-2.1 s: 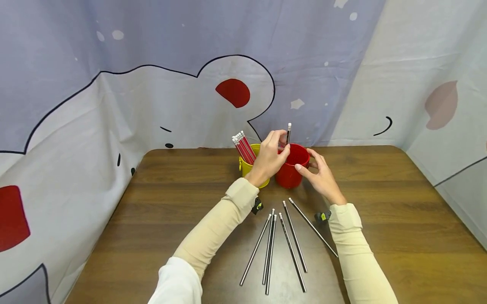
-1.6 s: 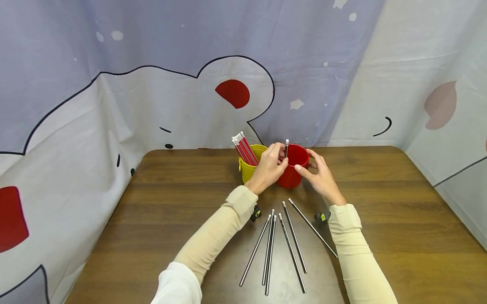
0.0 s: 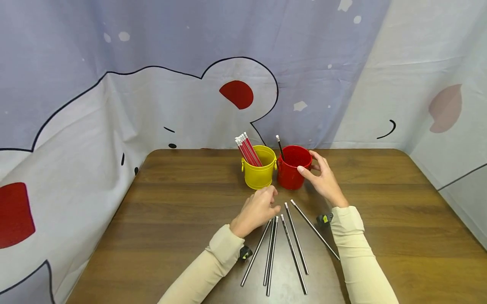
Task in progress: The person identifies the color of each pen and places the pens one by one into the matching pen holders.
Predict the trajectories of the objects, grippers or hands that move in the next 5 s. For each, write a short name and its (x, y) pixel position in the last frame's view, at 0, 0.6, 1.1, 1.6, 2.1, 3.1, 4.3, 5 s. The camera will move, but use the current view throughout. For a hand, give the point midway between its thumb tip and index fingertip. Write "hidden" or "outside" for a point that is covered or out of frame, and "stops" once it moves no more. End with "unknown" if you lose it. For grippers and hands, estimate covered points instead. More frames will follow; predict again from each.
black pencil with white eraser: (256, 251) (256, 251) (256, 251) (254, 248) (253, 248) (260, 224) (265, 200) (270, 182)
left hand: (277, 201) (269, 226) (267, 227) (259, 227) (261, 230) (266, 203) (264, 187) (270, 170)

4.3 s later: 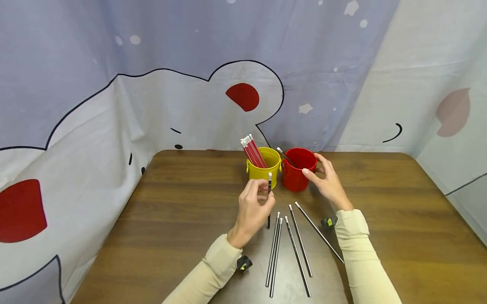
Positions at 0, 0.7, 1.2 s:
black pencil with white eraser: (269, 201) (275, 183) (286, 156)
left hand: (269, 188) (275, 171) (286, 145)

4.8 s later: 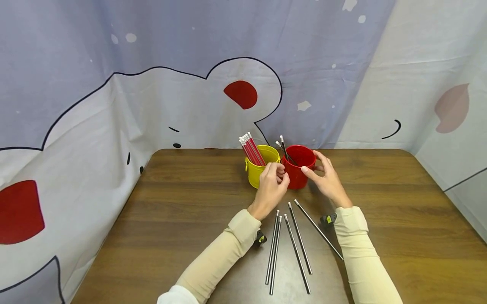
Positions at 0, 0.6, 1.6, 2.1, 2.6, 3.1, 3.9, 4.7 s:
black pencil with white eraser: (272, 247) (272, 247) (271, 247) (270, 246) (272, 239) (270, 222) (276, 201) (279, 194)
left hand: (284, 171) (273, 199) (276, 226) (277, 225) (278, 218) (273, 201) (276, 185) (278, 181)

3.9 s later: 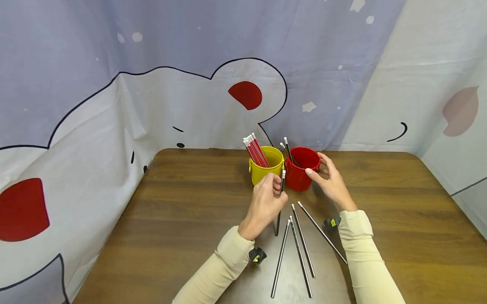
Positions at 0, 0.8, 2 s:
black pencil with white eraser: (280, 203) (283, 196) (292, 161)
left hand: (280, 187) (282, 182) (291, 149)

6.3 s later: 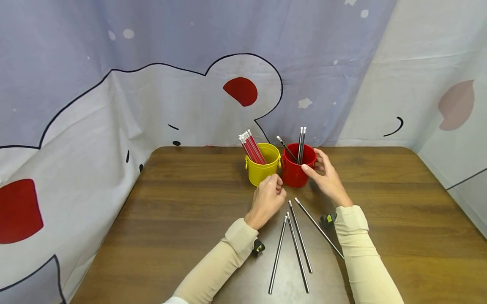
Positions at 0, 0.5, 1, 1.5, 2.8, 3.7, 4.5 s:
black pencil with white eraser: (279, 254) (279, 254) (276, 255) (273, 248) (285, 196) (286, 182) (298, 163)
left hand: (280, 187) (282, 217) (280, 231) (280, 226) (286, 186) (286, 172) (299, 152)

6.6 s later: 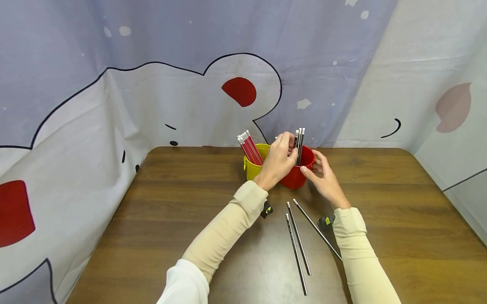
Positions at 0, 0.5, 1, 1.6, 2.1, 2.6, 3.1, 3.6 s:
black pencil with white eraser: (296, 254) (296, 254) (296, 254) (296, 254) (296, 254) (294, 254) (278, 248) (280, 240)
left hand: (293, 145) (291, 153) (288, 157) (286, 198) (288, 223) (288, 227) (286, 227) (287, 220)

